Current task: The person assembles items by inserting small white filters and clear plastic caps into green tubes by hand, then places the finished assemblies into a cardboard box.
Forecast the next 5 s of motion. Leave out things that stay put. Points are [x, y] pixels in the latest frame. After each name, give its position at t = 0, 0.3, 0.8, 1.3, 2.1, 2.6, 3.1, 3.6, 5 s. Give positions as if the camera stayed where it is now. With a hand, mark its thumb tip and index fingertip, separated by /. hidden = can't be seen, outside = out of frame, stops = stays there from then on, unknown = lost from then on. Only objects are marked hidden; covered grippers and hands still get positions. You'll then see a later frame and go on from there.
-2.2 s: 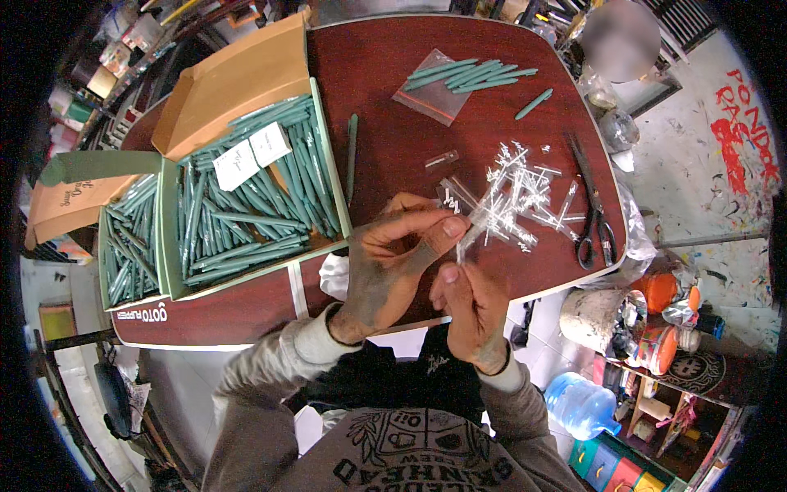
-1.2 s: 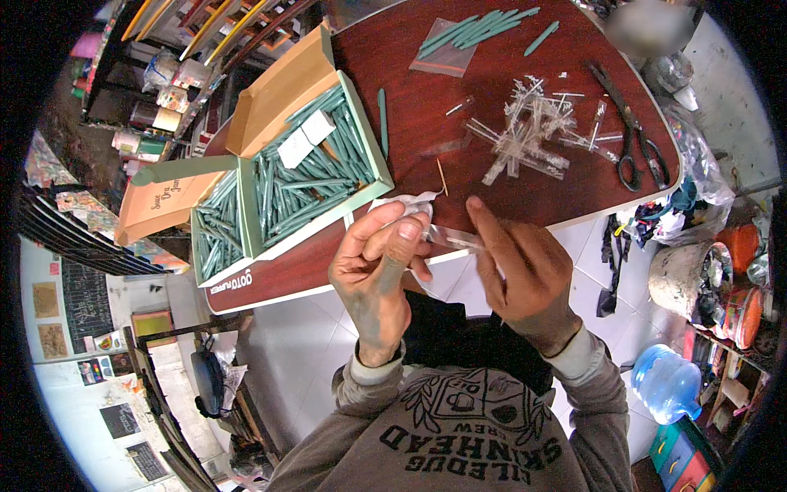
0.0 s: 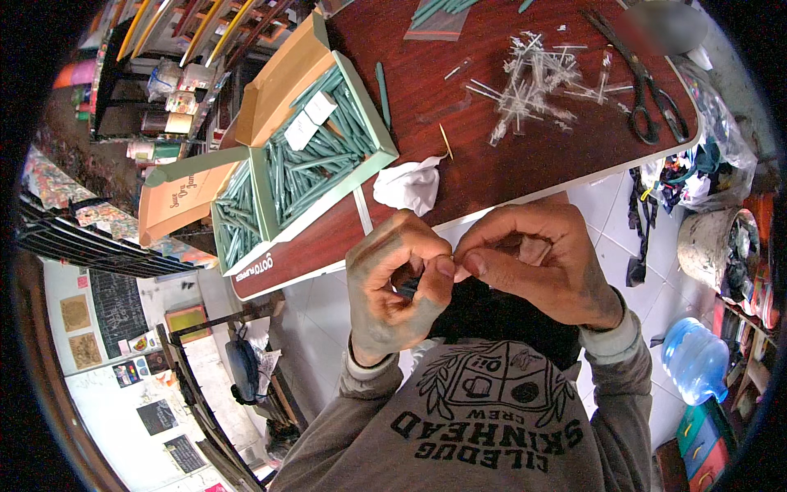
clear label strip with white print: [456, 263] [460, 266] [472, 285] [455, 286] [458, 313] [434, 281] [438, 289] [454, 313] [438, 304]
left hand: [447, 256]/[443, 264] [451, 263]/[448, 266] [464, 282]/[462, 280] [440, 277]/[441, 272] [449, 304]/[451, 297] [418, 274]/[419, 266] [429, 283]/[426, 272] [447, 312]/[437, 294] [434, 307]/[420, 288]
right hand: [479, 260]/[468, 254] [479, 269]/[473, 259] [473, 300]/[485, 273] [472, 299]/[469, 278] [463, 330]/[482, 289] [450, 301]/[455, 286] [448, 296]/[455, 282] [458, 324]/[475, 311] [447, 311]/[458, 301]

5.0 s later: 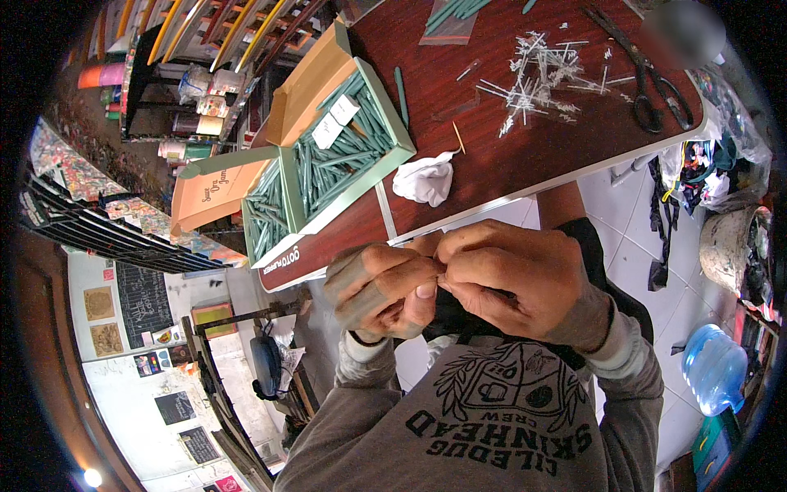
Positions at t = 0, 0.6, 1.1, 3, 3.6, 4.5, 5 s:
clear label strip with white print: [439, 276] [435, 269] [443, 284] [377, 281] [386, 285] [384, 268] [391, 234]
left hand: [436, 278]/[425, 264] [426, 275]/[421, 262] [447, 284]/[435, 277] [372, 282]/[373, 268] [387, 295]/[374, 276] [399, 278]/[383, 258] [387, 252]/[377, 244]
right hand: [447, 281]/[454, 269] [442, 275]/[451, 264] [451, 289]/[455, 273] [388, 275]/[385, 271] [388, 278]/[385, 266] [373, 275]/[381, 245] [399, 258]/[393, 236]

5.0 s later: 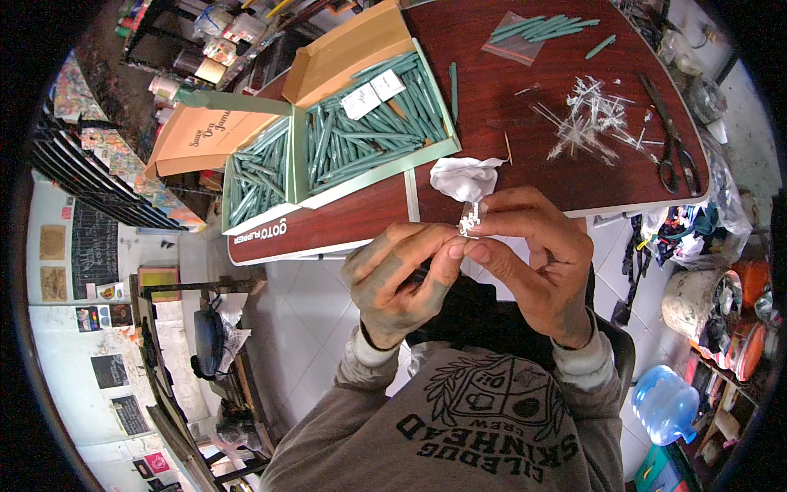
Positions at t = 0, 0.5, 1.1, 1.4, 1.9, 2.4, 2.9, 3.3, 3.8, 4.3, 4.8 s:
green pen: [600, 47] [600, 47] [600, 47] [600, 47] [600, 47] [611, 44] [627, 15] [609, 61] [596, 130] [378, 156] [361, 155]
clear label strip with white print: [470, 224] [471, 223] [494, 199] [489, 186] [497, 168] [691, 200] [730, 179] [645, 81] [634, 143] [604, 179] [474, 162]
left hand: [456, 243]/[449, 231] [448, 219]/[439, 202] [481, 219]/[468, 192] [471, 204]/[463, 186] [487, 190]/[483, 171] [596, 53]/[584, 46] [605, 25]/[609, 34] [577, 118]/[588, 100] [492, 110]/[521, 98] [385, 108]/[458, 56] [351, 127]/[432, 41]
right hand: [476, 251]/[477, 227] [483, 244]/[484, 223] [508, 215]/[508, 198] [496, 205]/[499, 182] [512, 181]/[514, 166] [704, 207]/[702, 198] [744, 197]/[743, 187] [653, 102]/[658, 92] [638, 152]/[647, 143] [635, 173]/[628, 158] [507, 148]/[493, 130]

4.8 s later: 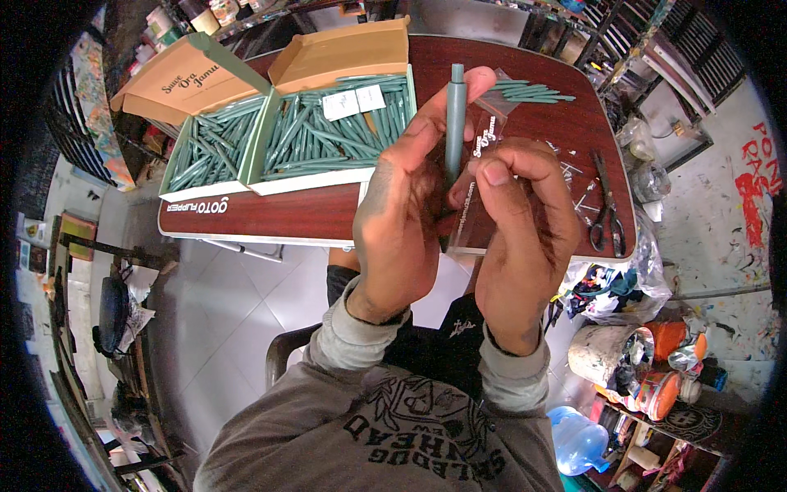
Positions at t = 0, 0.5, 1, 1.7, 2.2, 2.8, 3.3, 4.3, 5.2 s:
green pen: [454, 145] [455, 148] [460, 152] [460, 154] [456, 158] [446, 149] [454, 158] [452, 165] [446, 159]
clear label strip with white print: [473, 184] [455, 184] [462, 184] [461, 184] [460, 185] [459, 190] [454, 189] [457, 190] [449, 196]
left hand: [399, 122]/[469, 81] [398, 118]/[482, 84] [403, 123]/[485, 82] [411, 125]/[483, 81] [429, 126]/[486, 92] [386, 122]/[465, 78] [401, 123]/[480, 90] [443, 133]/[494, 97] [422, 120]/[477, 108]
right hand: [503, 180]/[496, 164] [476, 177]/[474, 164] [480, 172]/[479, 164] [477, 173]/[477, 166] [477, 173]/[475, 165] [480, 180]/[478, 167] [473, 176]/[470, 167] [474, 179]/[471, 172] [461, 170]/[456, 162]

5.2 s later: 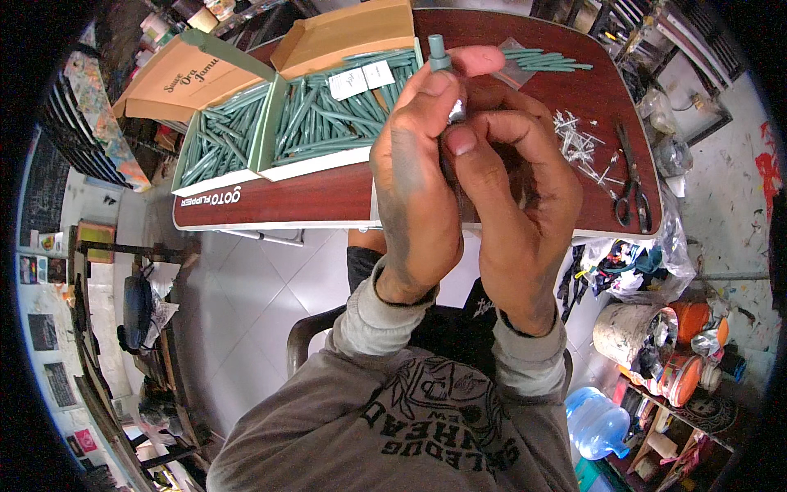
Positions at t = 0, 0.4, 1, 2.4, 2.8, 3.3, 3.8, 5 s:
green pen: [451, 123] [451, 125] [455, 124] [474, 117] [487, 115] [503, 122] [508, 115] [499, 112]
clear label strip with white print: [460, 166] [464, 177] [469, 179] [486, 176] [499, 152] [530, 162] [515, 128] [504, 131]
left hand: [423, 84]/[486, 70] [426, 84]/[491, 62] [429, 86]/[494, 63] [456, 77]/[511, 63] [459, 80]/[518, 66] [521, 108]/[513, 68] [504, 74]/[516, 58] [467, 32]/[501, 30]
right hand: [471, 136]/[466, 128] [481, 143]/[465, 143] [486, 147]/[470, 145] [496, 125]/[490, 131] [498, 135]/[485, 112] [508, 142]/[508, 110] [516, 161]/[538, 123] [524, 162]/[511, 156]

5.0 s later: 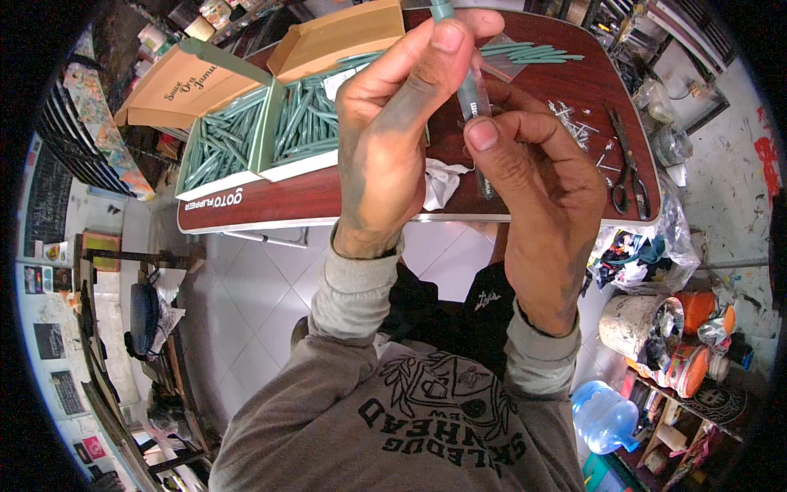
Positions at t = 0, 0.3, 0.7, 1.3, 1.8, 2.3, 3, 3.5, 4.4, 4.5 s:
green pen: [470, 96] [466, 88] [466, 76] [478, 80] [474, 82] [478, 84] [490, 84] [494, 83] stops
clear label strip with white print: [476, 113] [474, 108] [472, 97] [484, 111] [478, 98] [483, 96] [492, 92] [502, 93] [502, 85] [503, 86]
left hand: [435, 26]/[474, 22] [435, 21]/[473, 16] outside [484, 61]/[491, 52] [477, 69]/[484, 39] [489, 24]/[486, 23] [492, 32]/[491, 29] [497, 73]/[495, 44] [495, 40]/[491, 35] [498, 38]/[494, 34]
right hand: [492, 137]/[482, 134] [494, 129]/[477, 124] [485, 120]/[483, 116] [487, 132]/[487, 123] [476, 109]/[471, 101] [486, 138]/[481, 133] [510, 133]/[505, 126] [496, 101]/[504, 87] [514, 123]/[515, 106] [514, 125]/[516, 106]

